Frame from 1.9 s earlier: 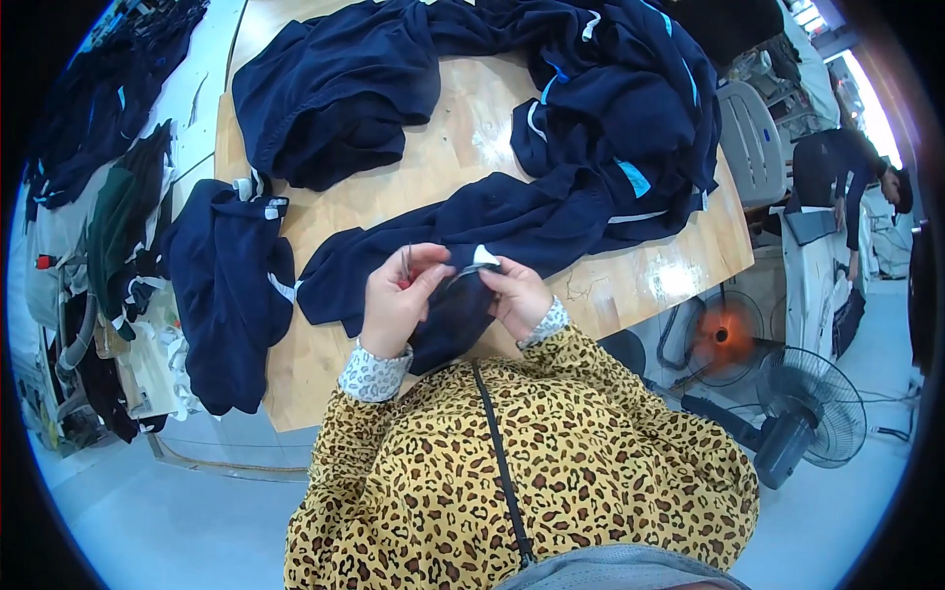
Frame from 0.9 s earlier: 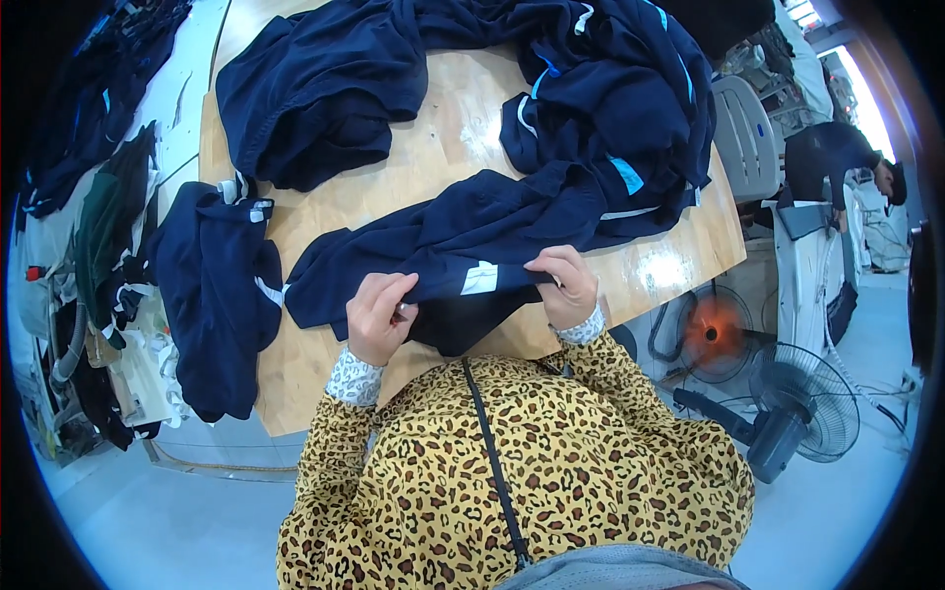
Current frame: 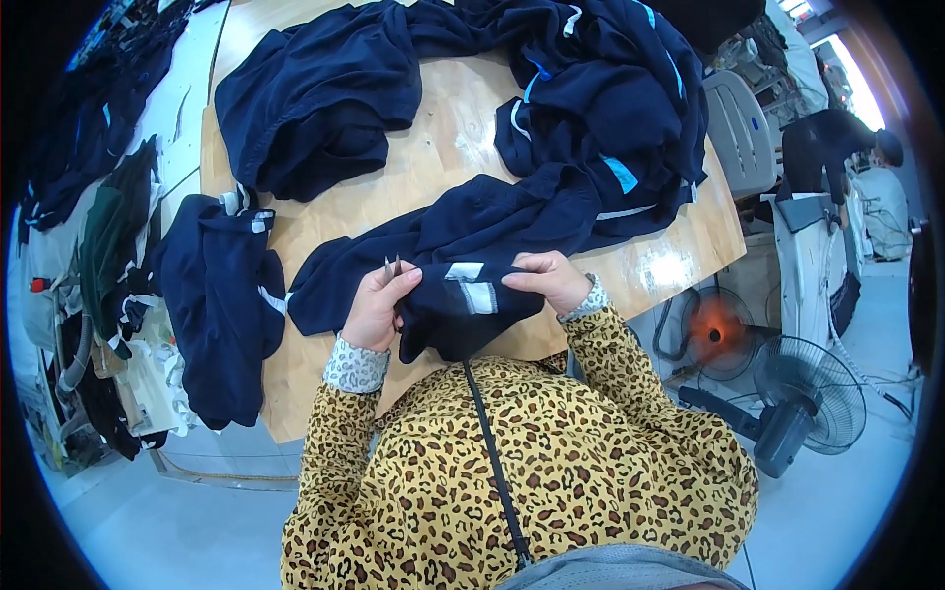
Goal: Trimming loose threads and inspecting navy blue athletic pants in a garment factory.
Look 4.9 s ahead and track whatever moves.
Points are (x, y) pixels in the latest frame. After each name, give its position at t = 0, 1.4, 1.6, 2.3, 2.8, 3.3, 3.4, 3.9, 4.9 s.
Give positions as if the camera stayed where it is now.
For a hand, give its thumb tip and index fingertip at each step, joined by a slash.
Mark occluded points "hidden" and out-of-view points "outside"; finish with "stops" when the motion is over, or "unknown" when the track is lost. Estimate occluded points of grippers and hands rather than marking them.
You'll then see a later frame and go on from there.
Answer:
navy athletic pants with white stripes: (461, 240) (495, 231) (504, 224) (474, 224) (460, 227) (461, 228) (460, 229) (456, 235) (451, 246)
small metal thread snips: (393, 273) hidden hidden (448, 263) (482, 279) (483, 287) (482, 287) (467, 273) (415, 280)
left hand: (415, 271)/(419, 275) (476, 262)/(473, 264) (475, 262)/(471, 262) (464, 279)/(464, 236) (485, 302)/(473, 271) (489, 309)/(476, 280) (490, 309)/(477, 281) (471, 296)/(462, 267) (425, 297)/(422, 301)
right hand: (509, 280)/(500, 274) (481, 286)/(471, 270) (470, 282)/(466, 271) (507, 237)/(503, 241) (505, 256)/(502, 260) (500, 266)/(498, 269) (499, 267)/(497, 270) (517, 247)/(514, 250) (478, 317)/(476, 306)

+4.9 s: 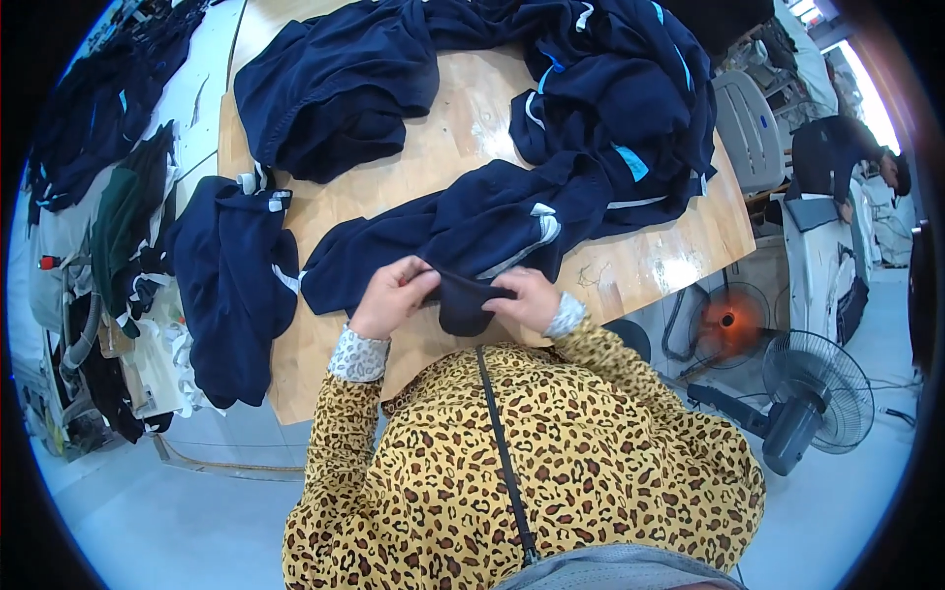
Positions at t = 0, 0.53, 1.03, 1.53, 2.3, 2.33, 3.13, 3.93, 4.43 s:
small metal thread snips: (429, 259) (402, 262) (360, 270) (350, 279) (371, 309) (375, 310) (411, 312) (430, 305) (452, 279)
left hand: (438, 277)/(435, 282) (420, 257)/(417, 269) (380, 264)/(380, 275) (372, 268)/(376, 279) (383, 292)/(378, 278) (389, 293)/(384, 278) (435, 303)/(431, 285) (456, 304)/(453, 279) (479, 273)/(474, 260)
right hand: (490, 301)/(488, 290) (534, 275)/(523, 277) (543, 288)/(541, 273) (545, 267)/(538, 260) (562, 268)/(558, 260) (557, 275)/(553, 269) (510, 261)/(500, 271) (542, 228)/(531, 225) (508, 257)/(507, 230)

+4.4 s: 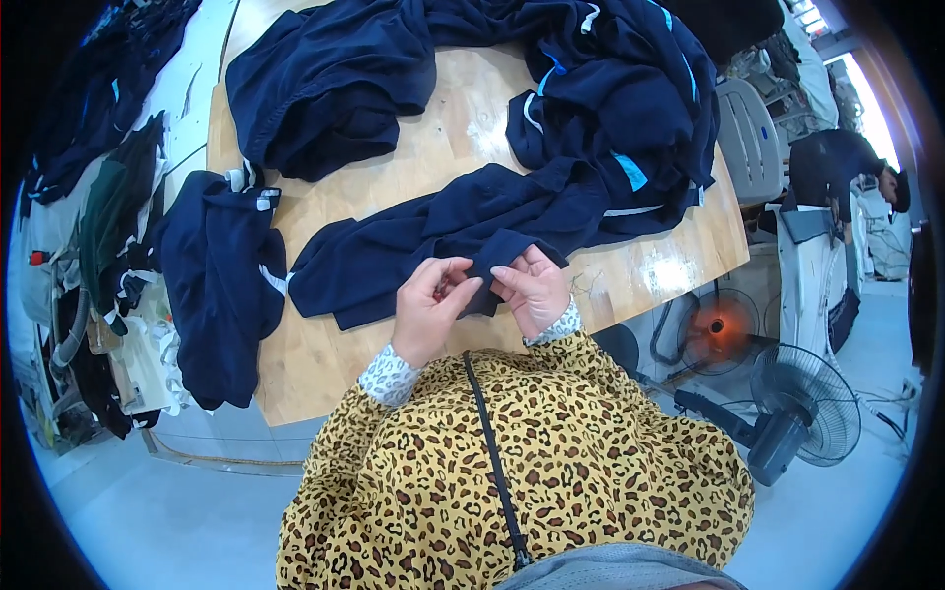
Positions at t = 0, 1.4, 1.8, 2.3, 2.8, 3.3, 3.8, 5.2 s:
small metal thread snips: (443, 288) (465, 283) (449, 269) (453, 264) (459, 268) (446, 260) (449, 266) (433, 266)
left hand: (472, 282)/(466, 268) (496, 295)/(484, 264) (484, 277)/(476, 262) (497, 277)/(477, 262) (493, 271)/(485, 262) (481, 259)/(477, 259) (474, 268)/(462, 241) (462, 283)/(457, 267)
right hand: (501, 266)/(501, 238) (503, 258)/(531, 216) (517, 252)/(541, 212) (512, 266)/(543, 212) (511, 267)/(546, 215) (506, 272)/(541, 215) (507, 271)/(534, 216) (513, 243)/(503, 252)

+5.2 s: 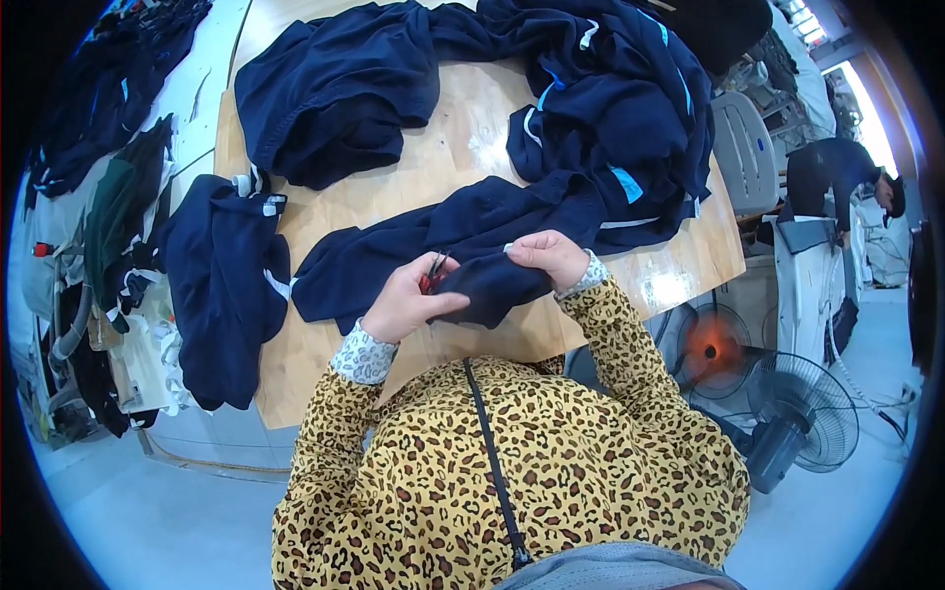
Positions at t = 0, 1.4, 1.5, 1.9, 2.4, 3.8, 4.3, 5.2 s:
navy athletic pants with white stripes: (461, 239) (461, 258) (461, 260) (463, 270) (463, 263) (484, 242) (489, 244) (491, 254)
small metal thread snips: (434, 273) (388, 339) (388, 344) (401, 373) (369, 344) (457, 273) (439, 321) (375, 296)
left hand: (461, 290)/(458, 275) (407, 331)/(404, 323) (406, 335)/(399, 329) (400, 359)/(399, 349) (381, 342)/(370, 336) (460, 272)/(461, 251) (437, 305)/(440, 291) (373, 292)/(371, 272)
right hand: (512, 252)/(502, 261) (539, 322)/(556, 320) (548, 319)/(562, 306) (578, 305)/(598, 290) (593, 311)/(598, 307) (506, 280)/(501, 268) (534, 275)/(534, 259) (595, 261)/(599, 242)

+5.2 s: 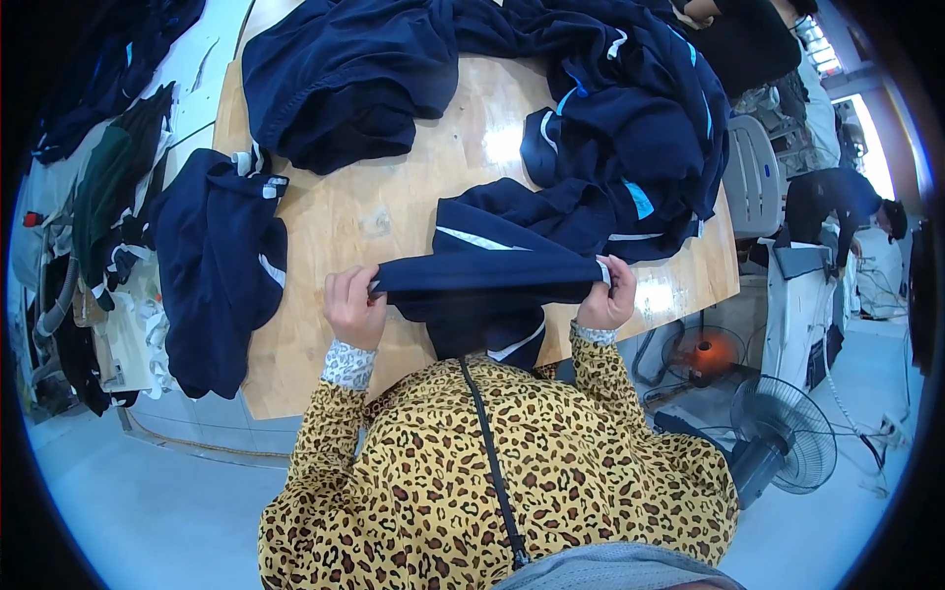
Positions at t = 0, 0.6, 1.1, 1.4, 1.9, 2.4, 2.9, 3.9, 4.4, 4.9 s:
navy athletic pants with white stripes: (499, 258) (503, 251) (511, 252) (510, 255) (504, 261) (491, 266) (500, 248) (477, 274) (484, 257) (463, 246)
small metal thread snips: (375, 291) (434, 284) (448, 272) (437, 268) (401, 250) (352, 266) (449, 294) (310, 291) (275, 280) (284, 275)
left hand: (373, 286)/(374, 266) (457, 290)/(452, 279) (476, 276)/(473, 278) (470, 261)/(461, 268) (431, 242)/(428, 237) (363, 236)/(363, 234) (471, 302)/(477, 268) (309, 261)/(314, 238) (291, 289)/(286, 277) (493, 327)/(485, 297)
right hand: (601, 274)/(608, 256) (470, 337)/(475, 306) (485, 318)/(466, 288) (499, 308)/(478, 285) (500, 325)/(491, 315) (540, 291)/(532, 289) (487, 297)/(484, 287) (474, 244)/(464, 247) (586, 229)/(592, 222) (563, 233)/(572, 227)

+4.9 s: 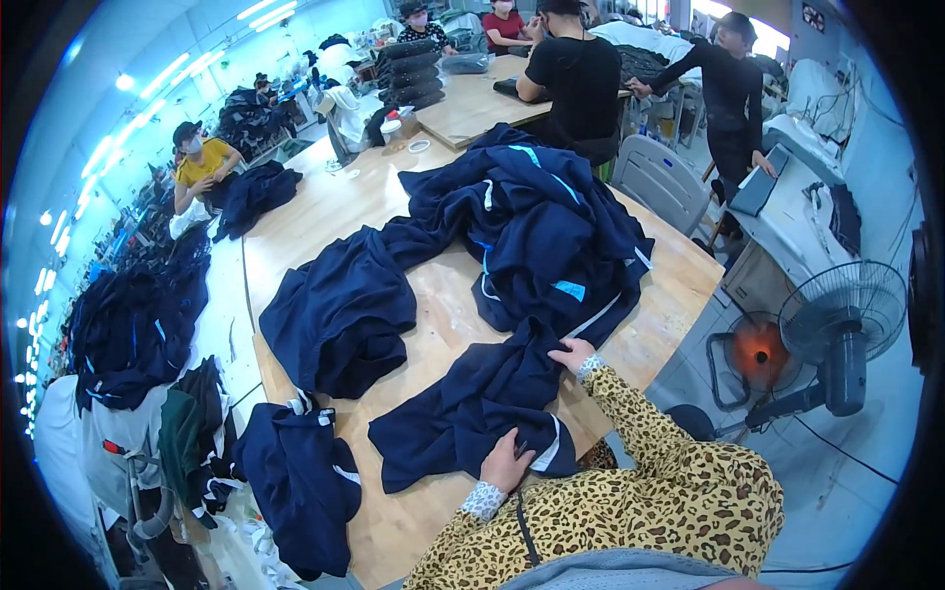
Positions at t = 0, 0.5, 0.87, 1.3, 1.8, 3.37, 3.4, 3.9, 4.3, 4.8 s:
navy athletic pants with white stripes: (480, 406) (533, 372) (470, 317) (466, 404) (473, 403) (492, 401) (493, 401) (495, 414) stops
small metal thread snips: (352, 470) (356, 459) (254, 442) (343, 467) (349, 470) (354, 483) (354, 485) (374, 514) (402, 491) (435, 462)
left hand: (532, 450)/(515, 433) (378, 443)/(379, 442) (234, 414)/(240, 409) (376, 452)/(364, 449) (380, 462)/(365, 462) (347, 467)/(349, 471) (345, 467)/(348, 469) (372, 495)/(372, 499) (417, 485)/(409, 479) (446, 461)/(438, 463)
right hand: (548, 353)/(556, 343) (609, 250)/(597, 252) (548, 167)/(544, 174) (548, 369)/(553, 348) (552, 394)/(562, 384) (578, 365)/(569, 363) (581, 359)/(574, 358) (590, 353)/(583, 350) (574, 415)/(570, 410) (567, 440)/(547, 395)

